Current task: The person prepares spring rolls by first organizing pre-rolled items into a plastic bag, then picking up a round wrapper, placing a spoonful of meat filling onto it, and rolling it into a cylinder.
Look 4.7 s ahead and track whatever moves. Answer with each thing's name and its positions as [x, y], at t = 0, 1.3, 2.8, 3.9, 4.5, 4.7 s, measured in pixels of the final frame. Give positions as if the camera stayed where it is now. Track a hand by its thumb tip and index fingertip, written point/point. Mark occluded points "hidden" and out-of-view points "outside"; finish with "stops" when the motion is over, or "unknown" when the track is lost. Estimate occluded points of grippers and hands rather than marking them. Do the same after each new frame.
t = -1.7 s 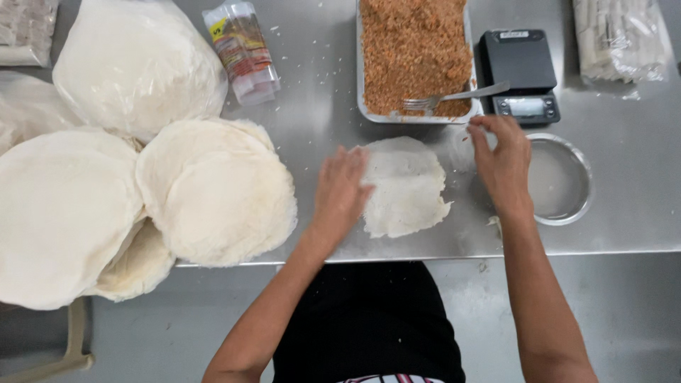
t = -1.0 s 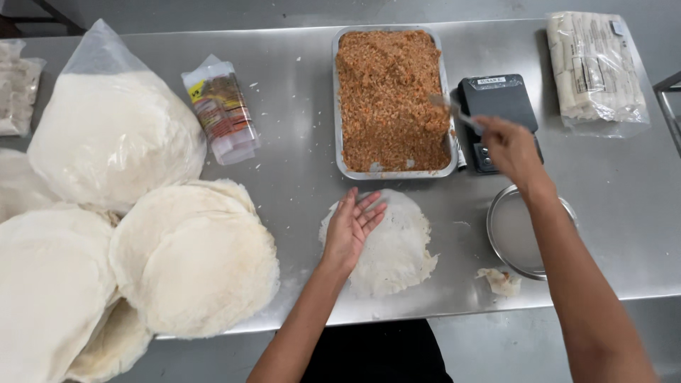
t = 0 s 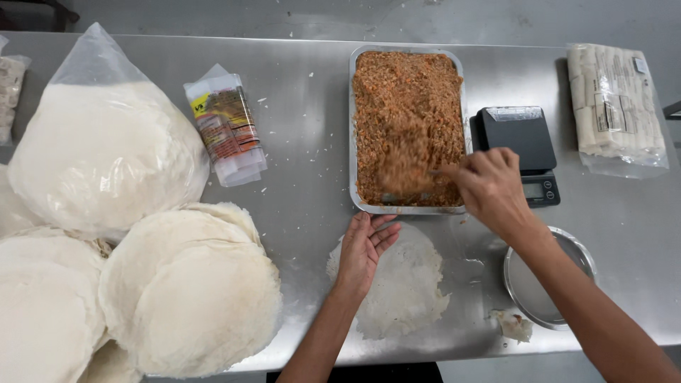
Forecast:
metal fork: [434, 176] [484, 83] [443, 187] [425, 302] [409, 303] [416, 312]
left hand: [364, 215]/[372, 216] [366, 218]/[377, 213] [362, 214]/[368, 211] [324, 231]/[362, 216] [385, 320]/[374, 283] [390, 313]/[377, 284]
right hand: [461, 171]/[448, 171] [502, 92]/[492, 88] [471, 193]/[452, 189] [460, 313]/[448, 315] [439, 322]/[428, 317] [440, 331]/[432, 322]

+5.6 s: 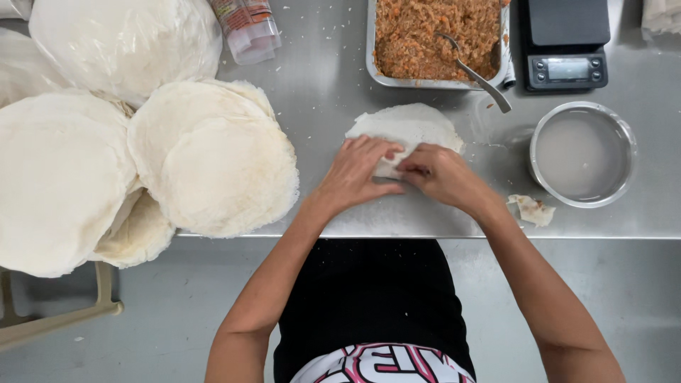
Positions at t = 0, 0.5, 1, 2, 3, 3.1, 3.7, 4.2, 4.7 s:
thin spring roll wrapper: [404, 144] [405, 146] [389, 154] [396, 177] [400, 166] [397, 167] [400, 162] [396, 157] [400, 145]
left hand: [401, 181]/[401, 155] [421, 182]/[422, 168] [364, 177]/[373, 169] [411, 214]/[408, 192] [396, 181]/[401, 171] [398, 188]/[402, 171] [397, 170]/[395, 166] [394, 165]/[396, 150] [395, 140]/[392, 132]
right hand: [408, 175]/[400, 167] [454, 178]/[459, 171] [418, 187]/[404, 175] [445, 149]/[410, 142] [408, 189]/[404, 179] [408, 187]/[403, 177] [409, 170]/[404, 163] [410, 161]/[405, 154] [406, 141]/[400, 139]

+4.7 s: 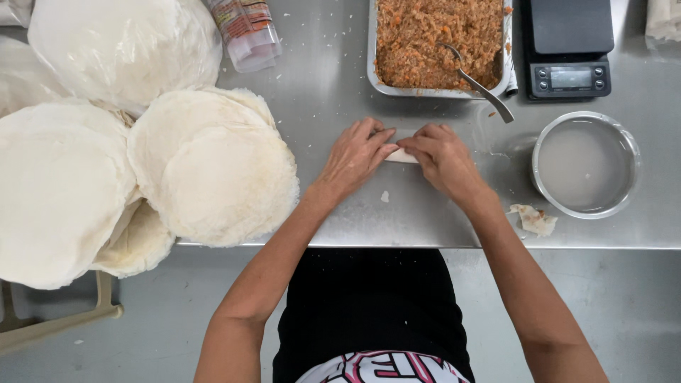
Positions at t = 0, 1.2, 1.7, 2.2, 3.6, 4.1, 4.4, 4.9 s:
thin spring roll wrapper: [400, 154] [568, 6] [564, 16] stops
thin spring roll wrapper: hidden hidden [224, 186] [402, 199] [394, 176] [399, 176] [402, 177] [395, 174]
small bunch of round wrappers: [227, 184] [227, 184] [225, 186] [400, 201] [393, 177] [399, 178] [402, 180] [386, 192]
left hand: [395, 148]/[393, 139] [291, 211]/[269, 188] [268, 206]/[272, 205] [322, 222]/[327, 191] [353, 214]/[348, 191] [341, 196]/[341, 173] [344, 205]/[346, 188] [362, 183]/[369, 174]
right hand: [406, 149]/[400, 147] [568, 7]/[582, 1] [453, 147]/[439, 138] [438, 240]/[412, 220] [369, 208]/[367, 208] [362, 202]/[366, 194] [368, 202]/[365, 202] [383, 184]/[391, 162]

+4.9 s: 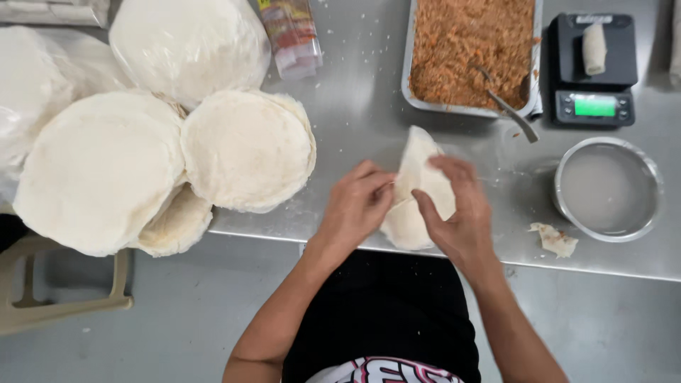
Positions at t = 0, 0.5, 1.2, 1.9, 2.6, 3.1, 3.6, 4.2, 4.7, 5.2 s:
metal fork: [500, 102] [500, 102] [500, 102] [500, 102] [500, 102] [500, 102] [500, 102] [500, 102] [526, 77] [485, 111]
thin spring roll wrapper: [426, 181] [418, 194] [416, 197] [418, 211] [414, 198] [423, 181] [429, 193] [423, 190] [414, 189] [414, 189]
small bunch of round wrappers: [417, 197] [418, 194] [411, 196] [396, 214] [394, 226] [344, 184] [249, 158] [252, 169] stops
left hand: [394, 187]/[401, 180] [386, 225]/[366, 187] [368, 207]/[379, 184] [371, 197]/[381, 176] [372, 193]/[383, 167] [300, 188]/[306, 162] [291, 180]/[233, 138] [373, 203]/[392, 182] [401, 225]/[394, 190] [400, 227]/[381, 188]
right hand: [415, 189]/[424, 169] [398, 218]/[397, 217] [424, 200]/[415, 196] [420, 199]/[414, 185] [398, 190]/[406, 177] [453, 168]/[455, 161] [433, 169]/[436, 160] [496, 179]/[485, 168] [572, 103]/[554, 83] [524, 125]/[504, 118]

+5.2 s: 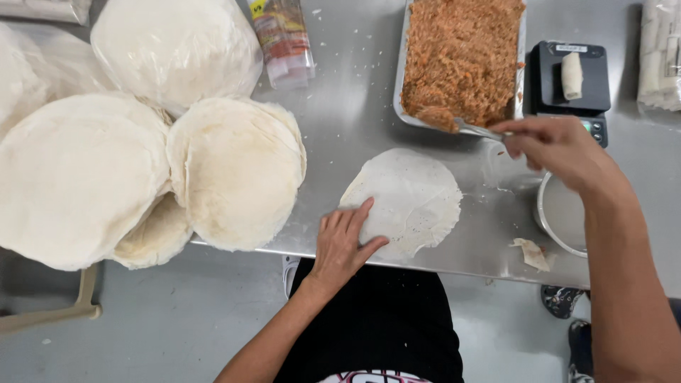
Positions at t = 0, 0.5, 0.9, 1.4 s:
metal fork: [473, 129] [489, 130] [494, 132] [494, 132]
thin spring roll wrapper: [402, 202] [402, 202] [412, 180] [405, 179]
left hand: [389, 240]/[371, 200] [398, 259]/[389, 247] [401, 186]/[399, 179] [416, 212]/[415, 202]
right hand: [509, 144]/[491, 137] [526, 155]/[506, 142] [412, 206]/[403, 199] [434, 209]/[442, 206]

